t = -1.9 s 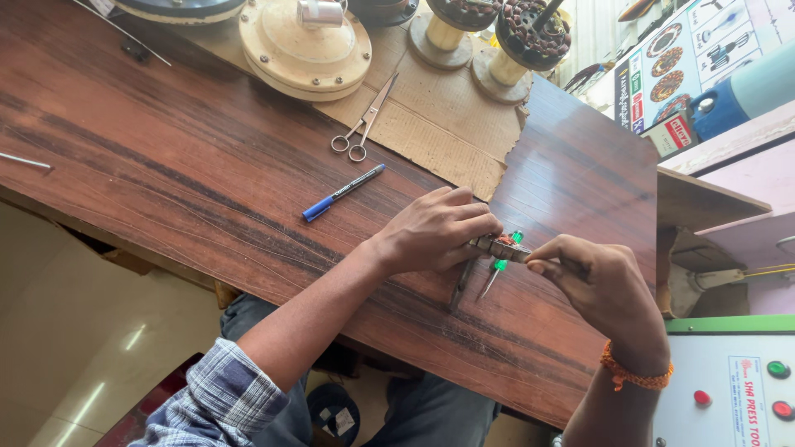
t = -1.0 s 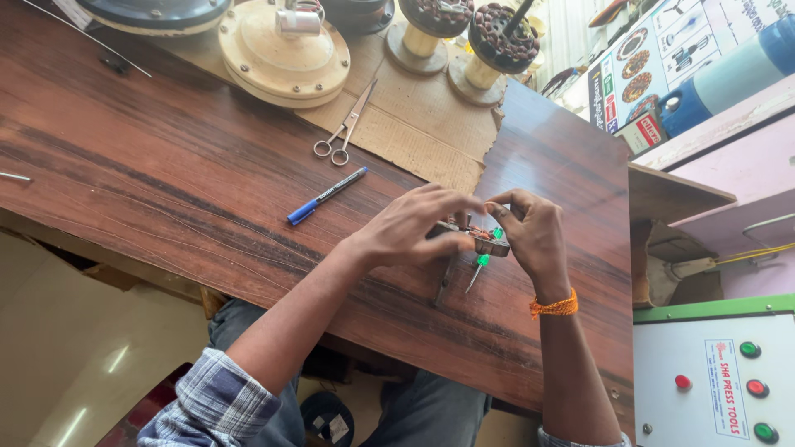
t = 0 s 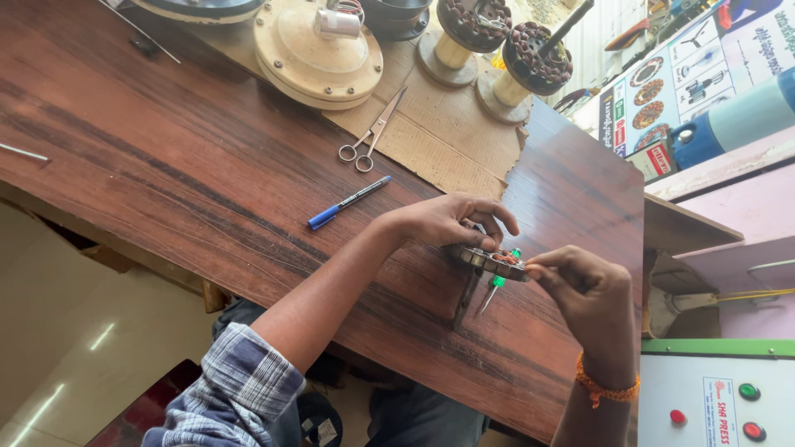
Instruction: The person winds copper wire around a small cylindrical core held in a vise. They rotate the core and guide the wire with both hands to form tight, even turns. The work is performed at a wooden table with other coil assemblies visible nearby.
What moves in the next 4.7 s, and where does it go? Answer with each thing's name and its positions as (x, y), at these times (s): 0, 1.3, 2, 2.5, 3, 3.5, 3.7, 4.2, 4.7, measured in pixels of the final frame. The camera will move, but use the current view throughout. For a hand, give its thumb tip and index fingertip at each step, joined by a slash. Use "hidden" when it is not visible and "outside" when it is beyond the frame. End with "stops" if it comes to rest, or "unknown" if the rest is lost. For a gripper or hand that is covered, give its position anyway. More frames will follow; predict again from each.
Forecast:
thin copper wire: (520, 264) (483, 274) hidden hidden (505, 267) (495, 245) (496, 241) (496, 253) (497, 263)
left hand: (495, 254)/(517, 234) (483, 279)/(524, 218) (470, 259)/(500, 239) (478, 270)/(491, 244) (470, 278)/(491, 250) (474, 277)/(500, 246) (488, 292)/(501, 246) (487, 288)/(513, 205) (488, 288)/(521, 210)
right hand: (532, 267)/(533, 262) (497, 289)/(490, 291) (487, 291)/(480, 290) (505, 311)/(492, 309) (517, 273)/(516, 260) (502, 235)/(502, 233) (505, 231)/(507, 231) (504, 248)/(500, 242) (506, 270)/(507, 257)

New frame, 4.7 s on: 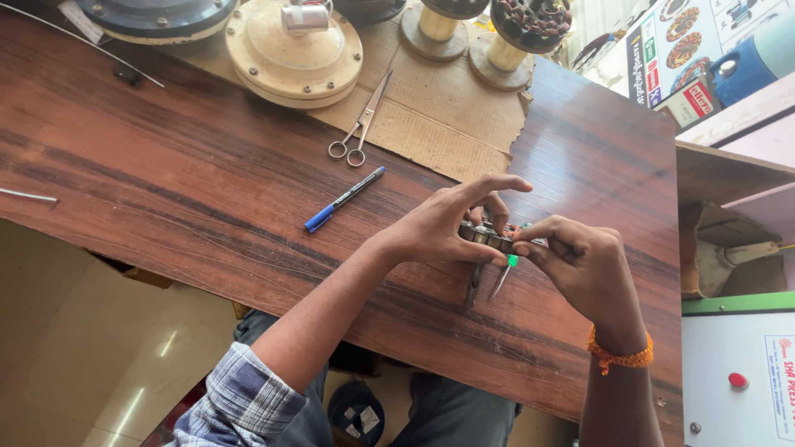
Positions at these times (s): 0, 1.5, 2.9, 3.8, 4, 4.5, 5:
metal stator core with shaft and copper coils: (489, 238) (505, 245) (508, 241) (502, 240) (500, 240) (502, 237) (511, 244)
thin copper wire: (511, 241) hidden (521, 210) (524, 247) (515, 248) (533, 245) (552, 242)
left hand: (503, 268)/(529, 182) (503, 254)/(515, 226) (508, 224)/(506, 210) (508, 229)/(514, 203) (506, 231)/(512, 207) (501, 264)/(526, 214) (513, 254)/(517, 225)
right hand: (521, 247)/(521, 233) (549, 285)/(555, 276) (525, 194)/(529, 196) (537, 257)/(537, 243) (526, 261)/(527, 249) (506, 275)/(503, 276) (570, 242)/(568, 235)

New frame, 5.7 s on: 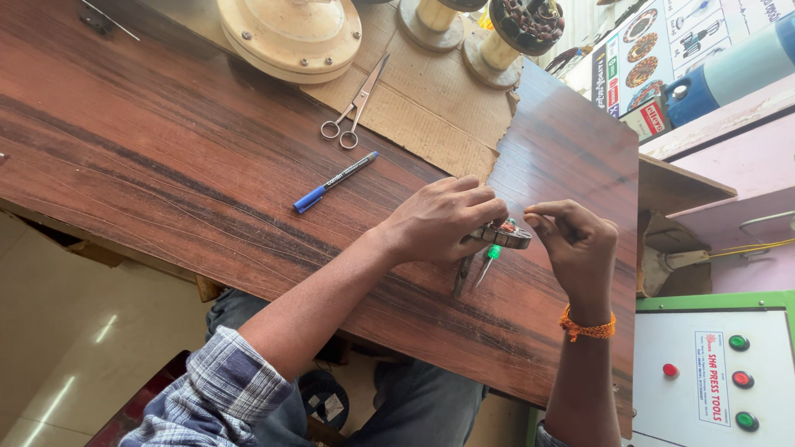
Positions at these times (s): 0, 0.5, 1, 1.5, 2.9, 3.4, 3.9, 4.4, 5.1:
thin copper wire: (520, 217) (519, 213) (513, 217) (506, 209) (499, 235) (483, 249) (499, 241) (515, 233) (503, 210)
left hand: (493, 247)/(501, 213) (498, 247)/(508, 214) (493, 254)/(503, 216) (497, 248)/(496, 223) (491, 230)/(502, 195) (493, 230)/(503, 199) (489, 249)/(498, 222) (498, 249)/(504, 225) (497, 264)/(511, 222)
right hand: (529, 213)/(533, 206) (526, 209)/(532, 202) (520, 214)/(524, 207) (510, 200)/(513, 198) (504, 243)/(508, 230) (490, 267)/(483, 256) (510, 280)/(501, 270) (524, 235)/(522, 230) (506, 199)/(507, 200)

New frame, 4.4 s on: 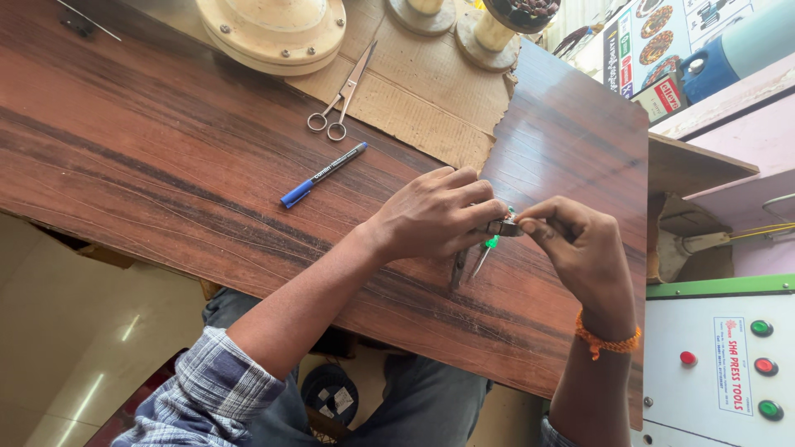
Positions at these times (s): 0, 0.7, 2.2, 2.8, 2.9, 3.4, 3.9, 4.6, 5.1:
metal stator core with shaft and copper coils: (489, 227) (484, 222) (477, 214) (482, 220) (482, 219) (480, 218) (476, 217) (483, 215) (486, 223)
thin copper wire: (514, 221) (503, 198) (506, 213) (499, 210) (500, 209) (503, 209) (498, 220) hidden hidden
left hand: (496, 238)/(501, 212) (495, 253)/(510, 209) (495, 240)/(507, 144) (479, 217)/(503, 137) (480, 214)/(502, 145) (490, 209)/(511, 144) (487, 211)/(509, 184) (480, 239)/(510, 185) (490, 238)/(505, 209)
right hand: (524, 223)/(522, 218) (506, 186)/(507, 187) (517, 213)/(516, 212) (508, 208)/(507, 206) (510, 207)/(509, 203) (515, 204)/(514, 200) (509, 226)/(508, 219) (494, 258)/(485, 254) (550, 245)/(544, 235)

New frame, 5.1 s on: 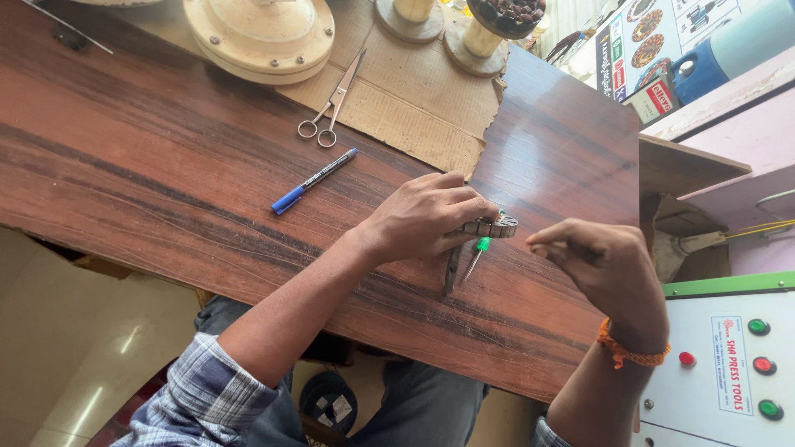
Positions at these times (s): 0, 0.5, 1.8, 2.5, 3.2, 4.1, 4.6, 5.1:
thin copper wire: hidden (511, 208) (491, 218) (493, 225) (495, 232) (495, 204) (494, 199) (504, 210)
left hand: (482, 241)/(496, 212) (483, 239)/(494, 207) (483, 251)/(502, 148) (475, 242)/(475, 211) (473, 238)/(479, 207) (476, 236)/(481, 217) (473, 249)/(480, 202) (482, 248)/(499, 143)
right hand: (542, 246)/(536, 237) (522, 203)/(525, 201) (499, 220)/(501, 210) (475, 250)/(470, 238) (513, 241)/(505, 229) (502, 198)/(500, 200) (500, 192)/(500, 191) (510, 206)/(511, 202)

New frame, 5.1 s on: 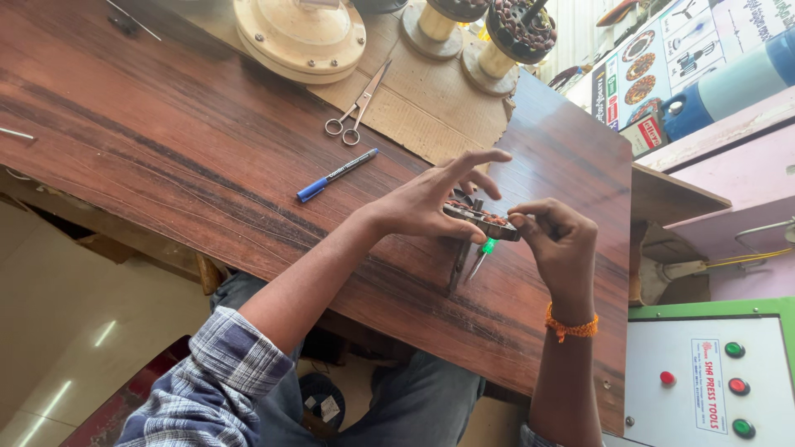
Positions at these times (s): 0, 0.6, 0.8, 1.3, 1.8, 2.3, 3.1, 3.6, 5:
metal stator core with shaft and copper coils: (479, 221) (476, 221) (479, 222) (483, 231) (484, 231) (480, 232) (466, 228) (457, 220) (461, 222)
thin copper wire: (507, 217) (493, 230) (485, 237) (496, 229) (506, 222) (482, 206) (460, 200) (462, 188) (478, 214)
left hand: (486, 249)/(509, 153) (479, 244)/(505, 164) (480, 245)/(505, 184) (487, 243)/(496, 217) (476, 236)/(493, 217) (459, 234)/(483, 217) (437, 245)/(466, 213) (452, 191)/(454, 210) (466, 199)/(476, 192)
right hand: (513, 214)/(514, 210) (500, 235)/(500, 226) (490, 256)/(485, 248) (499, 283)/(494, 277) (516, 218)/(519, 216) (480, 208)/(474, 204) (471, 188)/(474, 190) (475, 176)/(479, 178) (491, 218)/(491, 209)

